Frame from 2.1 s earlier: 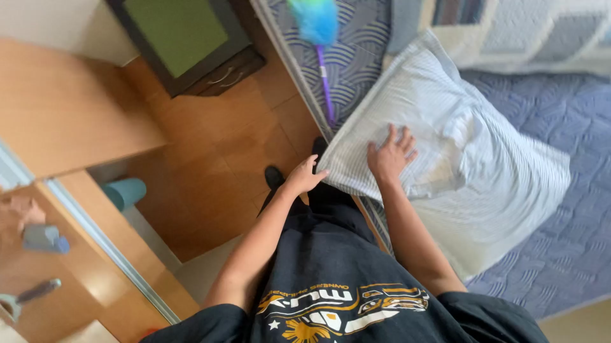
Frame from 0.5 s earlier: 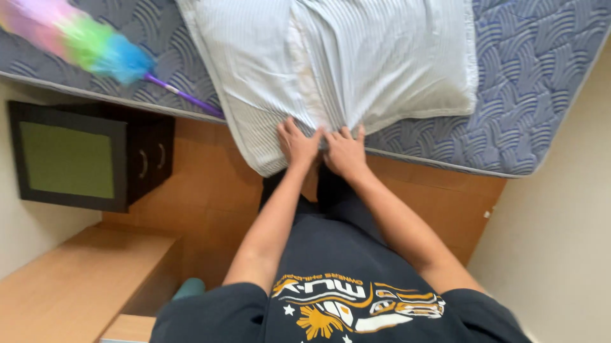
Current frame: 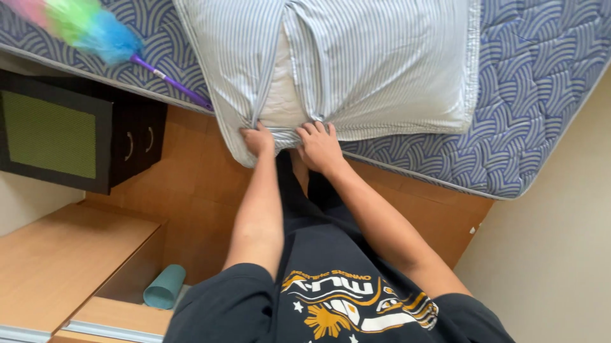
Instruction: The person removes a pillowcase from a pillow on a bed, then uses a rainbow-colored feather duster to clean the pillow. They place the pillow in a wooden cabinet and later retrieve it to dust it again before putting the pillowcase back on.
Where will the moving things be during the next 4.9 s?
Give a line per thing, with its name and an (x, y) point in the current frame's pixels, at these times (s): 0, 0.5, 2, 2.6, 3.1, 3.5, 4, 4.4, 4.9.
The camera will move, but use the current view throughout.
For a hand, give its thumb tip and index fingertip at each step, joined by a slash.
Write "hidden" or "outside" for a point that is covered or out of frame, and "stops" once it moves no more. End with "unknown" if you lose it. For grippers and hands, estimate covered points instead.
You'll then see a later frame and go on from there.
white quilted pillow: (325, 52) (322, 43) (343, 50) (336, 58) (329, 59) (321, 51) (347, 59) (340, 61) (344, 69)
blue striped and patchwork pillowcase: (334, 57) (336, 46) (349, 49) (341, 52) (334, 57) (333, 48) (359, 55) (352, 56) (363, 61)
left hand: (258, 121)/(240, 128) (261, 117)/(267, 116) (303, 108)/(316, 101) (274, 109)/(286, 109) (291, 117)/(298, 113) (254, 83)/(246, 80) (308, 104)/(291, 76) (277, 68)/(280, 46) (273, 83)/(269, 66)
right hand: (300, 146)/(299, 127) (266, 108)/(291, 119) (298, 142)/(299, 129) (298, 130)/(288, 128) (292, 127)/(301, 115) (300, 108)/(309, 108) (316, 130)/(328, 91) (318, 117)/(304, 87) (327, 137)/(321, 110)

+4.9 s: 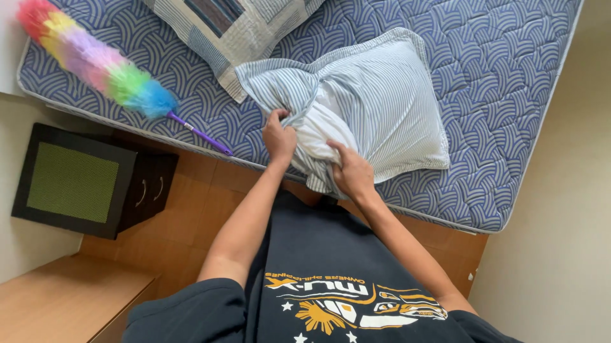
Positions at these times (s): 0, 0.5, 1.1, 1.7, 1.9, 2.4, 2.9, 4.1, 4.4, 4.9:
white quilted pillow: (344, 112) (341, 114) (346, 112) (352, 107) (351, 109) (362, 113) (354, 108) (345, 98) (344, 102) (344, 97)
blue striped and patchwork pillowcase: (358, 107) (351, 109) (365, 104) (367, 96) (370, 98) (382, 102) (373, 101) (371, 103) (372, 104) (376, 101)
left hand: (286, 126)/(284, 113) (281, 123)/(274, 98) (270, 122)/(274, 113) (300, 118)/(311, 114) (302, 98)/(294, 110) (311, 112)/(307, 109) (299, 127)/(287, 110) (315, 146)/(290, 135) (306, 151)/(280, 136) (312, 151)/(307, 150)
right hand: (333, 162)/(329, 140) (313, 156)/(300, 128) (330, 160)/(319, 143) (331, 118)/(340, 103) (330, 119)/(324, 94) (343, 140)/(350, 113) (328, 114)/(341, 86) (332, 129)/(337, 105) (318, 140)/(321, 117) (327, 138)/(329, 112)

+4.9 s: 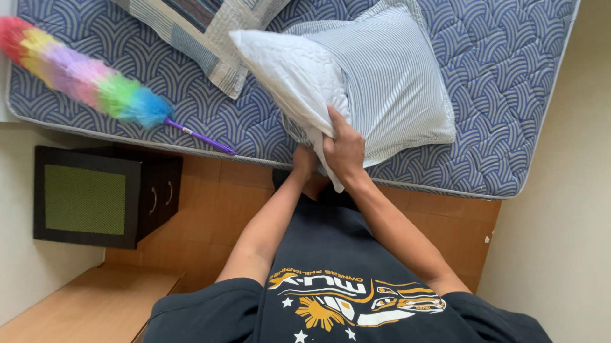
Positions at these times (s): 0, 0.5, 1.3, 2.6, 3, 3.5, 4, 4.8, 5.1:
white quilted pillow: (344, 88) (330, 88) (307, 95) (286, 103) (299, 110) (308, 109) (321, 99) (314, 99) (298, 113)
blue striped and patchwork pillowcase: (377, 81) (379, 84) (363, 87) (329, 110) (338, 123) (341, 122) (358, 116) (353, 114) (341, 118)
left hand: (316, 142)/(311, 141) (318, 138)/(306, 122) (260, 135)/(249, 128) (208, 142)/(206, 154) (203, 152)/(207, 159) (221, 44)/(193, 52) (229, 47)/(215, 42) (232, 52)/(211, 40) (228, 141)/(222, 166)
right hand: (331, 133)/(330, 105) (301, 150)/(299, 130) (319, 148)/(323, 130) (397, 143)/(395, 149) (419, 153)/(422, 166) (419, 71)/(419, 79) (428, 79)/(448, 66) (430, 84)/(445, 85) (396, 162)/(392, 171)

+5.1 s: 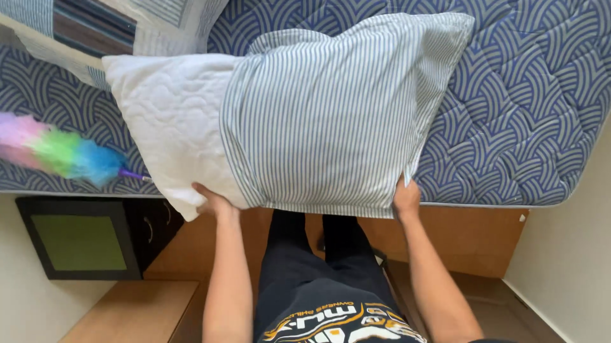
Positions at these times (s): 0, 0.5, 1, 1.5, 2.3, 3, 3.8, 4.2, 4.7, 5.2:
white quilted pillow: (277, 129) (272, 109) (270, 115) (264, 115) (253, 126) (257, 133) (265, 126) (269, 129) (280, 126) (274, 146)
blue striped and patchwork pillowcase: (334, 119) (338, 112) (354, 119) (348, 118) (367, 122) (366, 123) (360, 128) (360, 130) (363, 118) (367, 126)
left hand: (195, 182)/(198, 205) (193, 189)/(201, 193) (218, 191)/(232, 186) (221, 185)/(237, 175) (228, 72)/(215, 65) (173, 153)/(163, 162) (246, 179)/(245, 171) (266, 185)/(266, 181) (254, 192)/(260, 207) (266, 109)/(244, 127)
right hand: (405, 173)/(402, 179) (437, 151)/(453, 153) (417, 170)/(424, 176) (309, 164)/(323, 166) (312, 66)/(313, 74) (442, 107)/(440, 109) (404, 197)/(399, 196) (405, 184)/(396, 186) (437, 186)/(433, 197) (355, 71)/(375, 47)

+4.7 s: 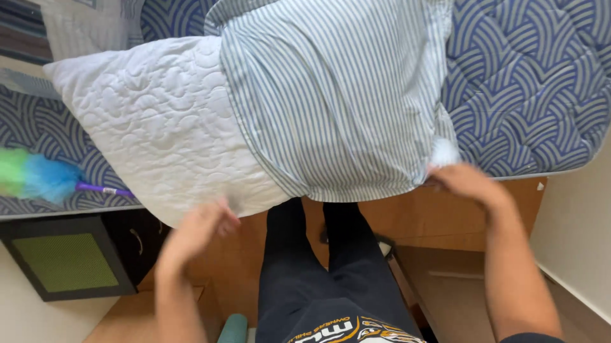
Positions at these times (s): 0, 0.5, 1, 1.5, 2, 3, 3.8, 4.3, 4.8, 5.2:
white quilted pillow: (243, 114) (224, 136) (174, 119) (202, 104) (211, 104) (196, 116) (208, 107) (193, 106) stops
blue striped and patchwork pillowcase: (339, 95) (327, 99) (328, 77) (324, 86) (328, 99) (362, 100) (434, 119) (486, 133) (520, 227) (552, 198)
left hand: (217, 193)/(228, 209) (198, 91)/(178, 117) (114, 84)/(103, 101) (213, 182)/(230, 165) (174, 167)/(188, 152) (187, 56)/(192, 78) (124, 78)/(132, 98) (381, 195)/(370, 156) (477, 325)/(462, 309) (389, 234)/(365, 227)
right hand: (431, 163)/(429, 176) (300, 28)/outside outside (387, 158)/(374, 160) (436, 168)/(427, 174) (441, 134)/(447, 154) unknown

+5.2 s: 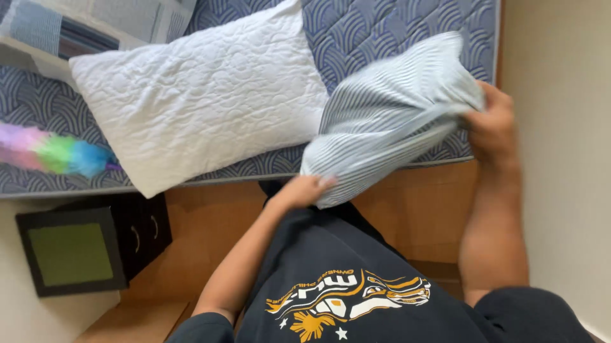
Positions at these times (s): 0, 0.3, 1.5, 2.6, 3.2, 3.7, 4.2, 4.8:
blue striped and patchwork pillowcase: (396, 116) (437, 107) outside (417, 33) (429, 53) stops
rainbow feather duster: (57, 152) (57, 152) (57, 152) (57, 152) (59, 148) outside (251, 90) (305, 54)
left hand: (334, 179)/(322, 185) (312, 92)/(301, 87) outside (206, 180)/(188, 181) (138, 155)/(138, 157) (23, 177)/(38, 180) (158, 157)/(121, 160) (138, 166)/(141, 169)
right hand: (456, 106)/(452, 93) (530, 200)/(534, 179) outside (365, 143)/(363, 143) (268, 205)/(274, 203) (144, 176)/(150, 161) (297, 117)/(308, 111) (329, 113)/(336, 114)

